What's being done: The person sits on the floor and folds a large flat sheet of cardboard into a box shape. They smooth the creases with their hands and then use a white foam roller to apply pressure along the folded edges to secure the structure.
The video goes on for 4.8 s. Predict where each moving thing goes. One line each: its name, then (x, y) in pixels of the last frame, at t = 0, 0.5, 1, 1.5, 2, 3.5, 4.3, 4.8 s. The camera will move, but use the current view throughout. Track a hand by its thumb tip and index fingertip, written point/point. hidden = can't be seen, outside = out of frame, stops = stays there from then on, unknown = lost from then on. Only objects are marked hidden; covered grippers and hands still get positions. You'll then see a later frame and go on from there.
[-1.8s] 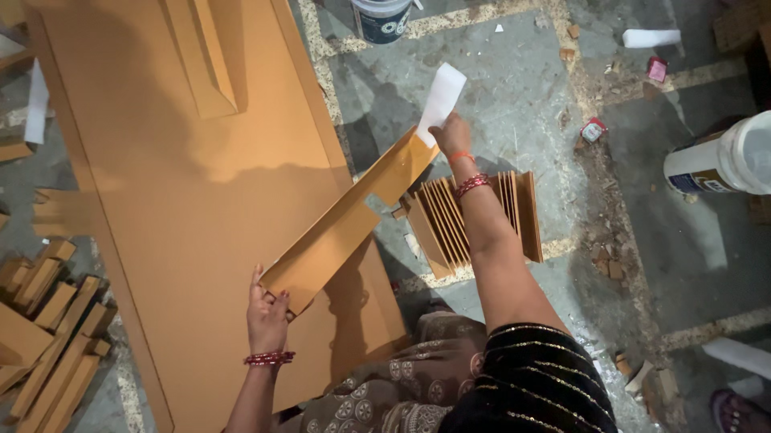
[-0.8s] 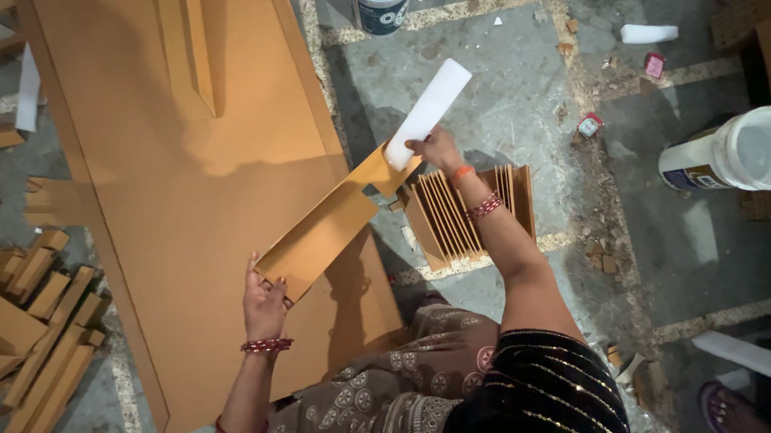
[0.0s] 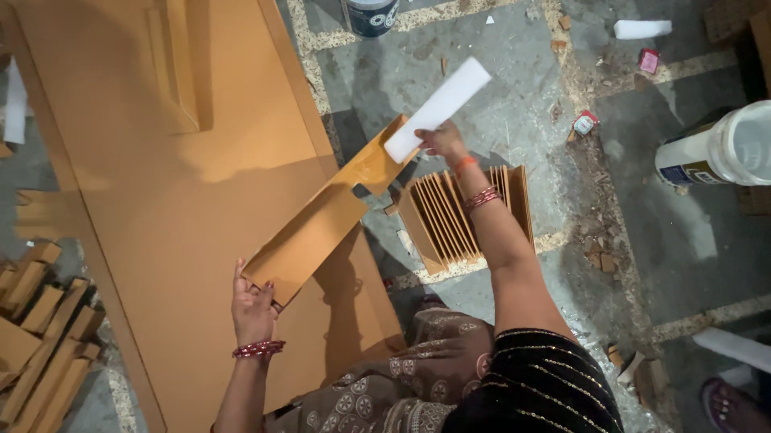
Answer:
white foam strip: (437, 109) (426, 97) (443, 98) (425, 120) (403, 142) (447, 95) (416, 113) (452, 100)
left hand: (271, 283)/(240, 259) (275, 282)/(247, 259) (273, 279)/(247, 256) (273, 278)/(244, 254) (277, 276)/(248, 253) (284, 272)/(251, 249) (285, 272)/(250, 249) (274, 272)/(253, 248)
right hand: (418, 130)/(421, 127) (420, 122)/(432, 107) (426, 127)/(436, 114) (406, 152)/(405, 143) (386, 171)/(390, 166) (418, 113)/(422, 111) (388, 140)/(390, 136) (430, 116)/(429, 112)

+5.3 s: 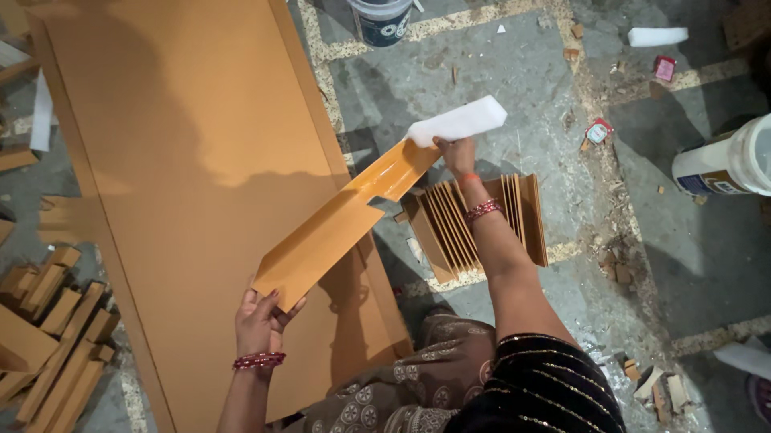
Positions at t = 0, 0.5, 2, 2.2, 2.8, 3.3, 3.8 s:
notched folded cardboard strip: (347, 221) (348, 219) (331, 225) (342, 223) (357, 217) stops
white foam strip: (457, 121) (472, 135) (395, 177) (472, 112) (507, 86) (465, 106) (486, 114)
left hand: (276, 292)/(265, 268) (274, 291)/(249, 269) (271, 287)/(244, 256) (266, 291)/(245, 258) (269, 293)/(259, 265) stops
right hand: (435, 139)/(439, 133) (444, 143)/(446, 143) (385, 208)/(378, 196) (449, 129)/(450, 132) (481, 106)/(487, 106) (456, 130)/(456, 128) (459, 133)/(468, 128)

